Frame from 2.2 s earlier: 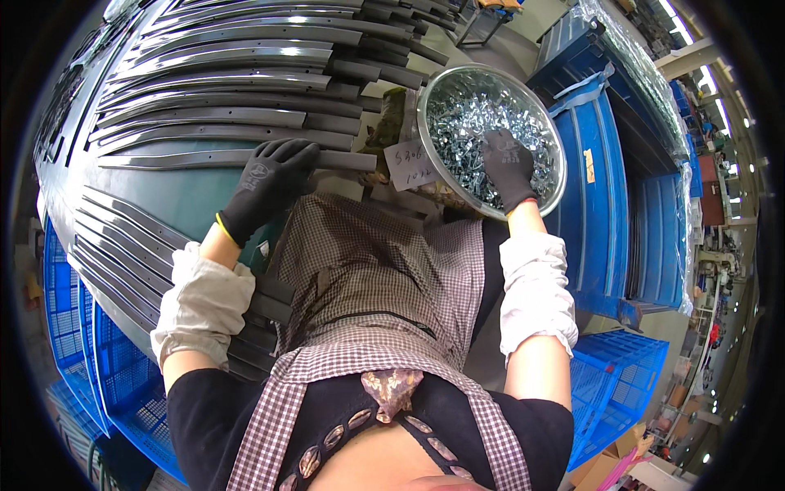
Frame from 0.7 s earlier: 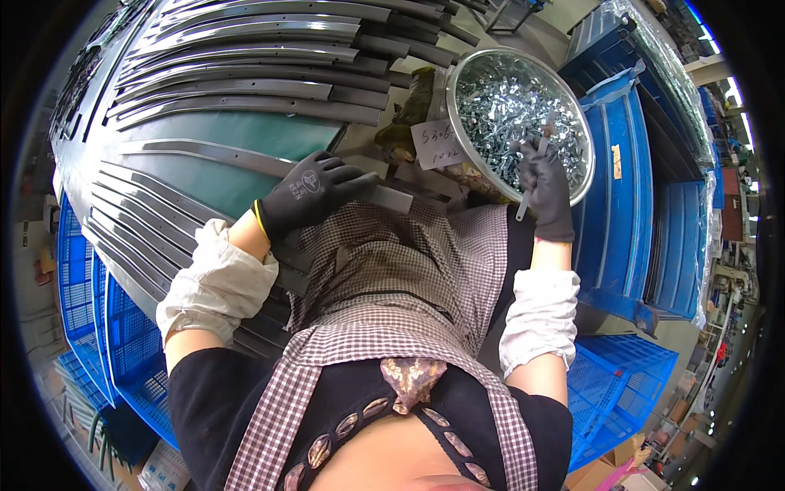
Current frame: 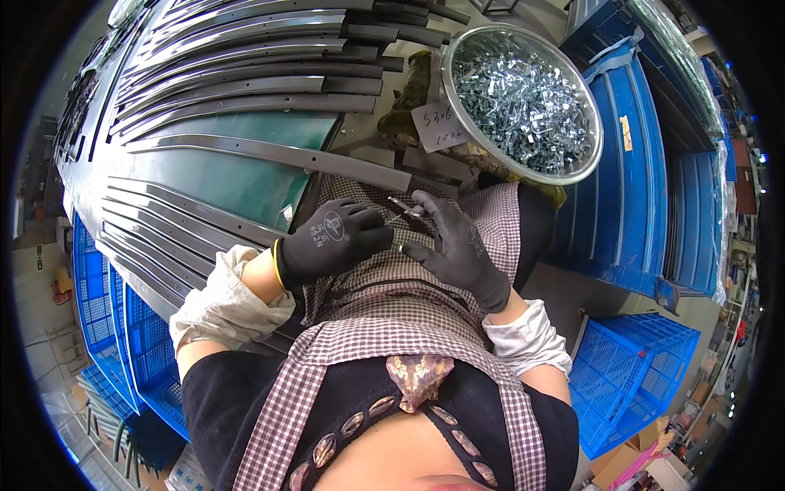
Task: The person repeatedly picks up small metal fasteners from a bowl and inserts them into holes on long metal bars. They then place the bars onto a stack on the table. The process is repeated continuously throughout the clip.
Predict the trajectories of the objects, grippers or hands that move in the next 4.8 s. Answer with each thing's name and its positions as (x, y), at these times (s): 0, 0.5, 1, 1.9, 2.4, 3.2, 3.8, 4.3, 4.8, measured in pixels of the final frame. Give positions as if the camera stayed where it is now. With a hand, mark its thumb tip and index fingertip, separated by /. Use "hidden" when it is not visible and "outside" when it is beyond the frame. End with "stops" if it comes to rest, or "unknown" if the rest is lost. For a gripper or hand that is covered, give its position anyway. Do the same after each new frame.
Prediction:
long curved metal bar: (270, 151) (274, 152) (271, 162) (268, 164) (258, 184) hidden hidden hidden hidden
long curved metal bar: (245, 103) (245, 103) (245, 103) (245, 103) (245, 103) (245, 103) (254, 150) (258, 157) (255, 159)
slim metal insertion tool: (413, 212) (428, 201) (425, 174) (420, 196) (501, 162) hidden hidden hidden hidden
small metal clip: (401, 249) (423, 213) hidden hidden hidden hidden hidden hidden hidden
left hand: (376, 250)/(388, 236) (369, 188)/(382, 150) (366, 196)/(382, 166) (363, 195)/(377, 169) (352, 216)/(376, 189) (269, 130)/(268, 95) (334, 178)/(345, 146) (341, 184)/(349, 154) (342, 196)/(351, 164)
right hand: (408, 237)/(414, 199) (427, 212)/(430, 185) (413, 191)/(415, 184) (428, 204)/(439, 204) (498, 172)/(503, 169) (537, 95)/(545, 103) (554, 99)/(552, 103) (564, 87)/(567, 89) (568, 88)/(568, 90)

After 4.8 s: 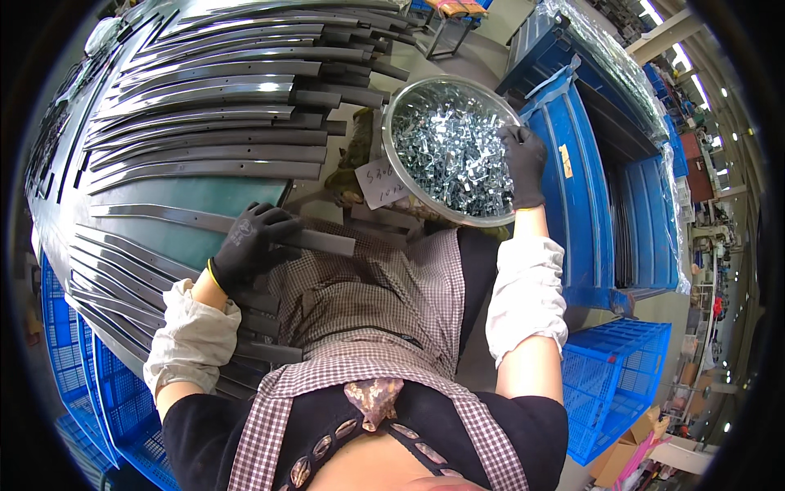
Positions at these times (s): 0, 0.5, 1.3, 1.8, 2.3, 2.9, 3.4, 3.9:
long curved metal bar: (215, 222) (218, 221) (226, 224) (224, 224) (226, 227) (224, 227) (217, 239) (175, 296)
slim metal insertion tool: hidden hidden (373, 271) (383, 246) (365, 246) (368, 264) (432, 223) hidden
small metal clip: hidden (502, 134) (357, 301) (368, 268) hidden hidden hidden hidden
left hand: (295, 256)/(301, 225) (317, 228)/(324, 200) (332, 299)/(350, 275) (316, 256)/(326, 226) (318, 263)/(327, 236) (316, 263)/(328, 238) (312, 260)/(328, 237) (261, 336)/(274, 321)
right hand: (501, 131)/(502, 132) (497, 135)/(497, 133) (357, 310)/(350, 282) (371, 267)/(373, 242) (362, 255)/(364, 251) (376, 269)/(383, 270) (435, 235)/(441, 234) (442, 156)/(461, 153)

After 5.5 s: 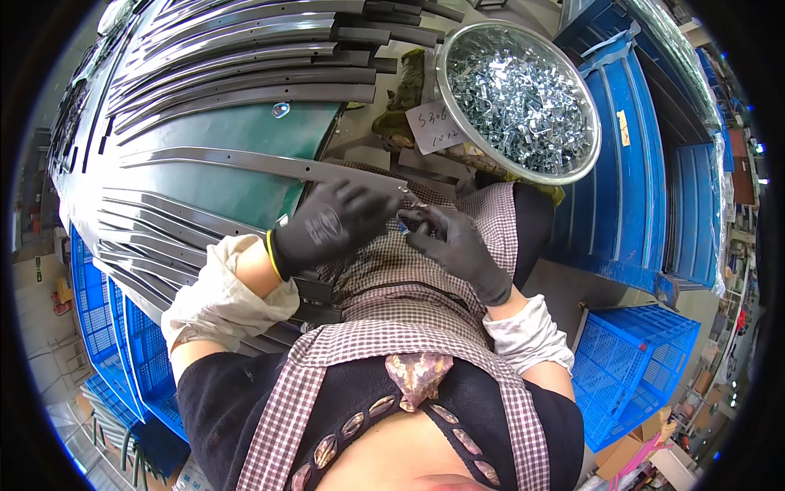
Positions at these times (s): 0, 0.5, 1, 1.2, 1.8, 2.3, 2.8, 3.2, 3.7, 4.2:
long curved metal bar: (260, 162) (260, 165) (259, 169) (257, 171) (233, 188) (225, 206) stops
long curved metal bar: (245, 93) (245, 93) (245, 93) (245, 93) (245, 93) (242, 97) (255, 145) (261, 147) (261, 147) (268, 152)
slim metal insertion tool: (415, 203) (411, 184) (428, 210) (420, 212) (480, 169) (503, 151) (529, 132) (420, 207) (406, 242) (418, 195)
left hand: (371, 226)/(394, 200) (361, 208)/(377, 176) (362, 208)/(376, 176) (362, 211)/(373, 183) (335, 224)/(343, 204) (302, 112)/(304, 82) (354, 191)/(354, 154) (392, 240)/(391, 219) (393, 227)/(385, 220) (363, 189)/(377, 158)
right hand: (407, 240)/(406, 215) (405, 207)/(404, 195) (439, 221)/(441, 223) (429, 222)/(434, 223) (486, 182)/(491, 179) (531, 125)/(535, 116) (506, 149)/(496, 152) (407, 232)/(405, 206) (409, 244)/(413, 197) (420, 196)/(416, 173)

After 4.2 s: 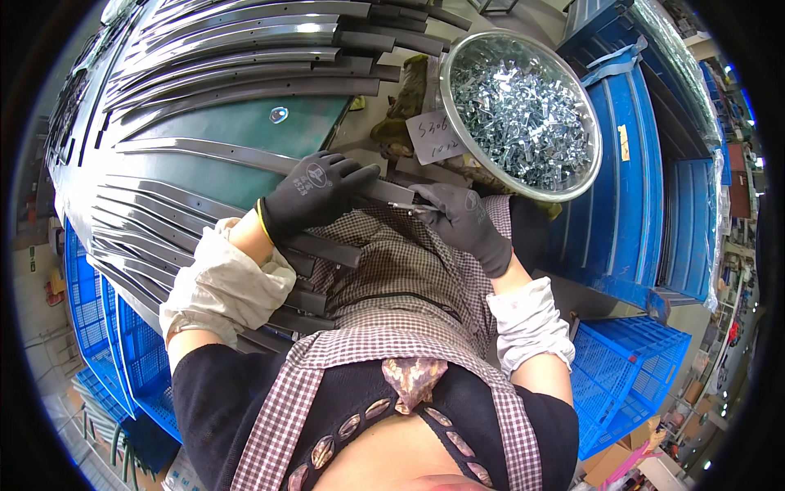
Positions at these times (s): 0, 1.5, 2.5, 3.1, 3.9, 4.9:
long curved metal bar: (264, 160) (257, 165) (192, 261) hidden hidden hidden
long curved metal bar: (245, 90) (245, 90) (245, 90) (236, 95) (256, 165) (264, 168)
left hand: (359, 199)/(374, 169) (356, 202)/(367, 179) (301, 302)/(314, 275) (300, 113)/(294, 83) (349, 209)/(354, 178) (367, 204)/(385, 170)
right hand: (416, 209)/(414, 186) (424, 213)/(433, 213) (516, 122)/(532, 120) (508, 117)/(518, 119) (490, 173)/(483, 166) (432, 226)/(437, 192)

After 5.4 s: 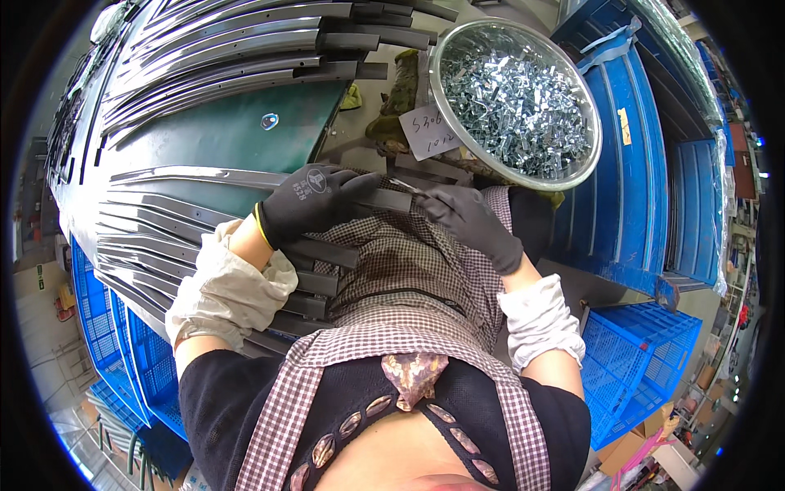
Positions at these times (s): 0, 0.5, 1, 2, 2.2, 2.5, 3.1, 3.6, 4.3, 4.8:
long curved metal bar: (255, 179) (254, 176) (246, 183) (217, 217) stops
long curved metal bar: (239, 81) (239, 81) (239, 81) (203, 98) (203, 130) (240, 153) (254, 169) (260, 161) (251, 151) (259, 157)
slim metal insertion tool: (413, 189) (427, 214) (458, 197) (506, 160) (515, 153) (530, 141) (480, 180) (480, 173) hidden hidden
left hand: (360, 213)/(375, 180) (362, 212)/(374, 186) (360, 214)/(372, 183) (258, 103)/(257, 76) (283, 137)/(292, 116) (345, 172)/(362, 149) (370, 190)/(390, 164) (361, 184)/(375, 152) (359, 161)/(371, 133) (354, 166)/(368, 137)
right hand: (426, 206)/(426, 201) (434, 224)/(438, 223) (468, 211)/(477, 211) (523, 111)/(528, 108) (536, 109)/(540, 109) (510, 134)/(504, 130) (468, 196)/(465, 190) (473, 175)/(475, 173) (397, 265)/(413, 239) (406, 234)/(423, 214)

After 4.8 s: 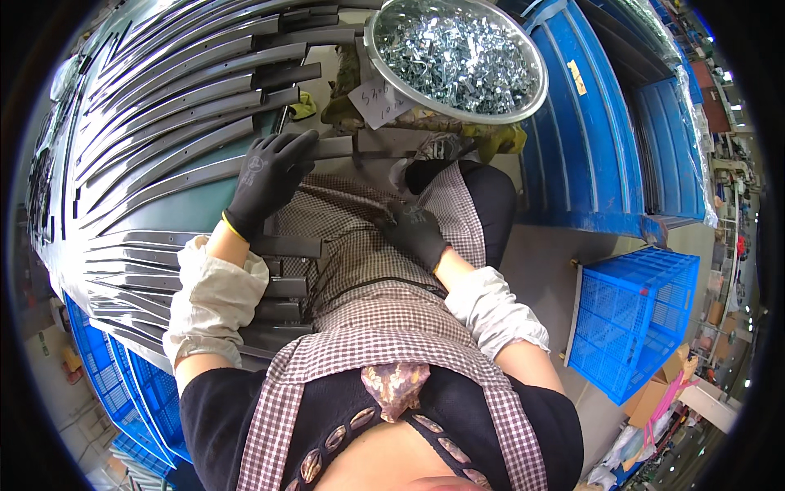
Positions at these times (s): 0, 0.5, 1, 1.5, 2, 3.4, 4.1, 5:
long curved metal bar: (215, 172) (228, 165) (229, 171) (219, 171) (220, 176) (210, 166) (195, 169) (188, 189)
left hand: (306, 163)/(314, 132) (298, 179)/(306, 146) (291, 188)/(295, 156) (283, 186)/(291, 156) (282, 189)/(291, 160) (309, 165)/(314, 130) (302, 162)/(310, 128) (319, 208)/(328, 176)
right hand: (374, 222)/(388, 199) (368, 256)/(367, 265) (357, 260)/(360, 269) (349, 258)/(352, 265) (343, 266)/(340, 268) (457, 74)/(458, 73) (475, 35)/(482, 37) (362, 221)/(353, 229)

